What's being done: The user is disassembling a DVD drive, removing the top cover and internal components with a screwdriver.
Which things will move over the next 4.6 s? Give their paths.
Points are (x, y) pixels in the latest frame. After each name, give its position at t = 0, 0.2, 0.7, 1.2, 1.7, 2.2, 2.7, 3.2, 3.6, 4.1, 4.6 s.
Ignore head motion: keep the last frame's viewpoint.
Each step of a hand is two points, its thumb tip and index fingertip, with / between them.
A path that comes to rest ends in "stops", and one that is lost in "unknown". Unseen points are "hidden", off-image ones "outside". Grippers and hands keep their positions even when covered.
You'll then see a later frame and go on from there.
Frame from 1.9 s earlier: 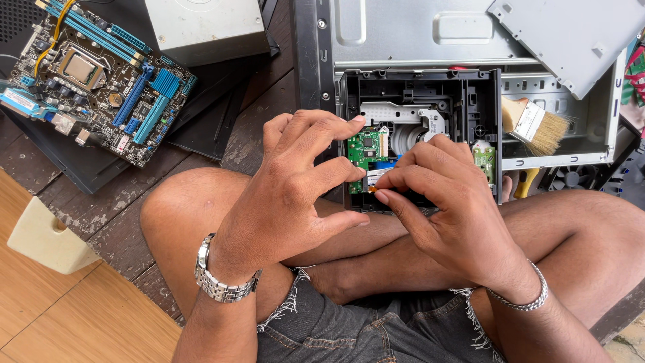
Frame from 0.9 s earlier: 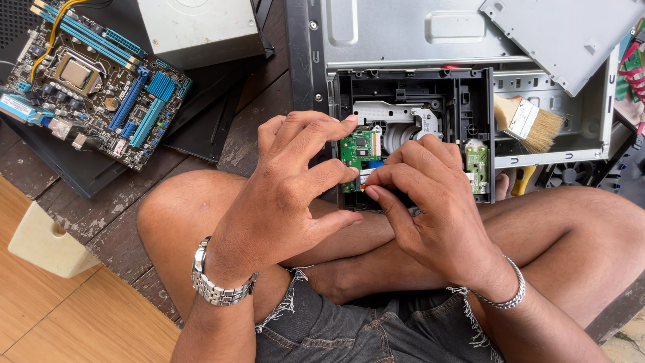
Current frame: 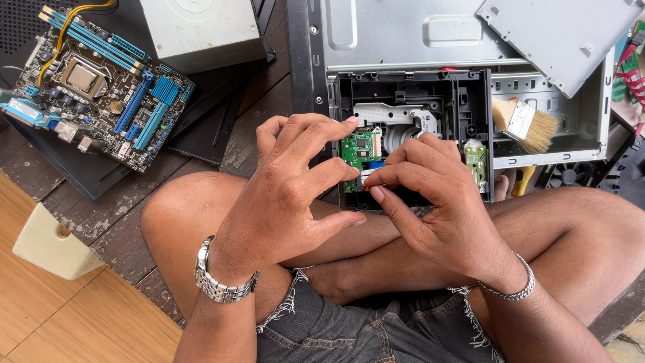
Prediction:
left hand: (362, 218)/(350, 181) (364, 215)/(351, 180) (370, 215)/(355, 179) (382, 175)/(368, 182) (378, 174)/(368, 182) (364, 174)/(354, 188) (364, 173)/(357, 182) (369, 176)/(361, 183) (374, 175)/(364, 179) (370, 173)/(364, 185) (367, 172)/(357, 185)
right hand: (371, 185)/(367, 188) (368, 188)/(369, 188) (378, 179)/(385, 191) (375, 177)/(379, 184) (378, 179)/(379, 185) (376, 177)/(378, 183) (376, 176)/(377, 182) (376, 176)/(377, 182) (375, 178)/(377, 182) (373, 179)/(373, 182) (372, 174)/(375, 175)

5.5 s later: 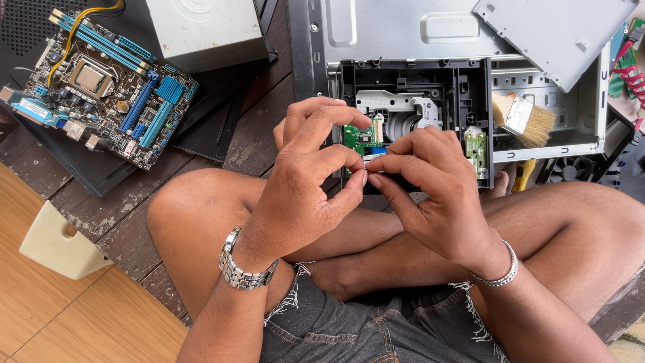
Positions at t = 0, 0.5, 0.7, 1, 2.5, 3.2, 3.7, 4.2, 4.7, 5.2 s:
left hand: (364, 166)/(354, 176) (367, 166)/(359, 177) (365, 165)/(358, 177) (363, 164)/(354, 178) (357, 151)/(352, 160) (353, 150)/(348, 157) (363, 153)/(360, 154) stops
right hand: (370, 172)/(369, 164) (370, 177)/(375, 172) (369, 173)/(373, 166) (367, 172)/(372, 170) (391, 148)/(388, 172) (364, 158)/(378, 169) (366, 173)/(374, 179) (366, 174)/(371, 175) (365, 172)/(371, 177) (372, 174)/(378, 181)

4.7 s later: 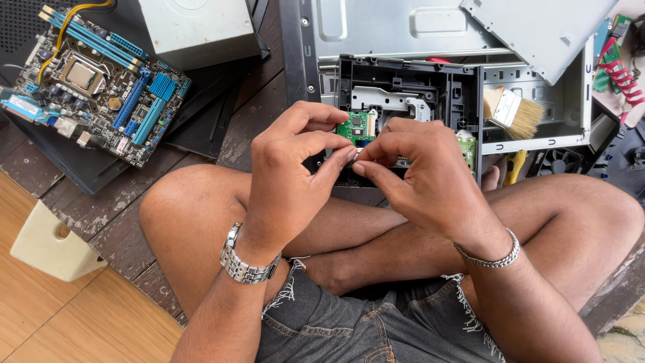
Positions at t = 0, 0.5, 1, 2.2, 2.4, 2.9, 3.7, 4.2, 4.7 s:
left hand: (355, 143)/(351, 146) (351, 143)/(349, 148) (351, 143)/(350, 148) (345, 141)/(346, 147) (345, 141)/(346, 147) (345, 140)/(345, 146) (332, 114)/(340, 120) (300, 180)/(306, 228) (421, 183)/(424, 198)
right hand: (356, 164)/(363, 169) (363, 166)/(370, 172) (364, 162)/(373, 173) (366, 154)/(369, 163) (358, 158)/(368, 170) (359, 159)/(364, 167) (516, 79)/(509, 82) (577, 140)/(574, 174) (460, 153)/(471, 132)

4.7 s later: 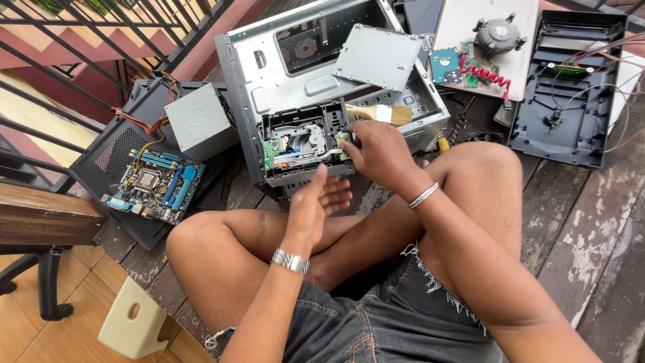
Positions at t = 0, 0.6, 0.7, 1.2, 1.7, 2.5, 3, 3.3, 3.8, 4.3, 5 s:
open DVD drive: (307, 144) (305, 161) (305, 162) (307, 165) (324, 176) (295, 165) (293, 164) (294, 166) stops
left hand: (323, 167)/(339, 180) (329, 188)/(325, 198) (330, 188)/(328, 199) (336, 188)/(335, 190) (296, 198)/(297, 184) (267, 169)/(255, 159) (271, 175)/(265, 153) (267, 180)/(269, 160) (271, 182)/(271, 163) (272, 184)/(270, 167) (271, 186)/(269, 170)
right hand: (345, 144)/(350, 131) (347, 164)/(357, 151) (347, 160)/(351, 153) (343, 159)/(354, 144) (377, 114)/(368, 111) (316, 160)/(316, 149) (310, 156)/(315, 161) (302, 167)/(310, 167) (307, 155)/(319, 158) (312, 152)/(323, 156) (302, 165)/(310, 167)

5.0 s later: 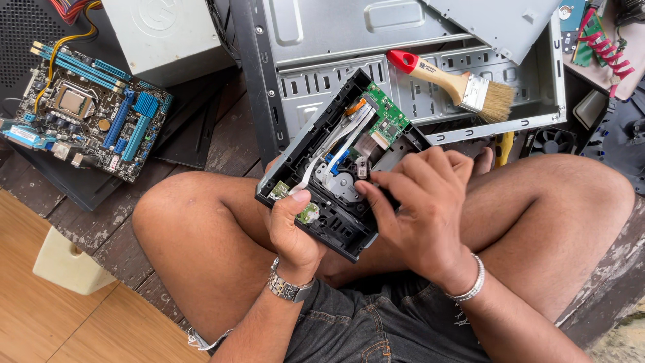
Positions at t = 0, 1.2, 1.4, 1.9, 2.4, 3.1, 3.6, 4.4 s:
open DVD drive: (345, 165) (346, 159) (348, 162) (349, 163) (342, 168) (313, 184) (311, 185) (310, 179)
paintbrush with red-tipped handle: (451, 86) (451, 86) (451, 86) (451, 86) (451, 86) (557, 86) (419, 210) (400, 198)
left hand: (302, 197)/(297, 164) (310, 197)/(304, 186) (308, 199)/(301, 179) (308, 198)/(301, 177) (302, 197)/(296, 174) (267, 198)/(257, 192) (274, 196)/(257, 199) (273, 194)/(265, 188)
right hand: (358, 177)/(368, 180) (380, 138)/(394, 139) (361, 175)/(371, 176) (360, 174)/(376, 178) (402, 145)/(414, 159) (520, 83)/(511, 86) (372, 205)/(385, 187) (362, 220)/(366, 190)

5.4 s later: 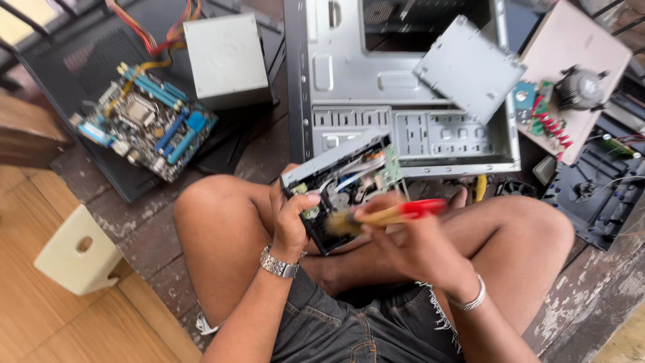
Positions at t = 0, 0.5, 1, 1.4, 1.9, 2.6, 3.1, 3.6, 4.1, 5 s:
open DVD drive: (345, 192) (352, 197) (348, 198) (346, 199) (348, 204) (347, 203) (353, 232) (390, 262) (404, 258) (383, 253)
paintbrush with red-tipped handle: (384, 216) (404, 234) (395, 256) (398, 242) (396, 245) (373, 256) (427, 294) (504, 311) (500, 319) (506, 287)
left hand: (314, 197)/(304, 175) (322, 200)/(315, 184) (313, 207)/(308, 194) (315, 204)/(306, 192) (317, 206)/(309, 195) (308, 212)/(305, 201) (333, 285)/(305, 237) (384, 339)/(331, 277) (397, 336)/(339, 268) (377, 320)/(334, 265)
right hand: (363, 230)/(361, 212) (390, 231)/(394, 213) (393, 268)/(373, 237) (397, 255)/(383, 231) (368, 265)/(361, 246) (368, 263)/(350, 245) (410, 281)/(392, 292) (484, 305)/(468, 275) (492, 299)/(484, 269) (480, 255)/(488, 238)

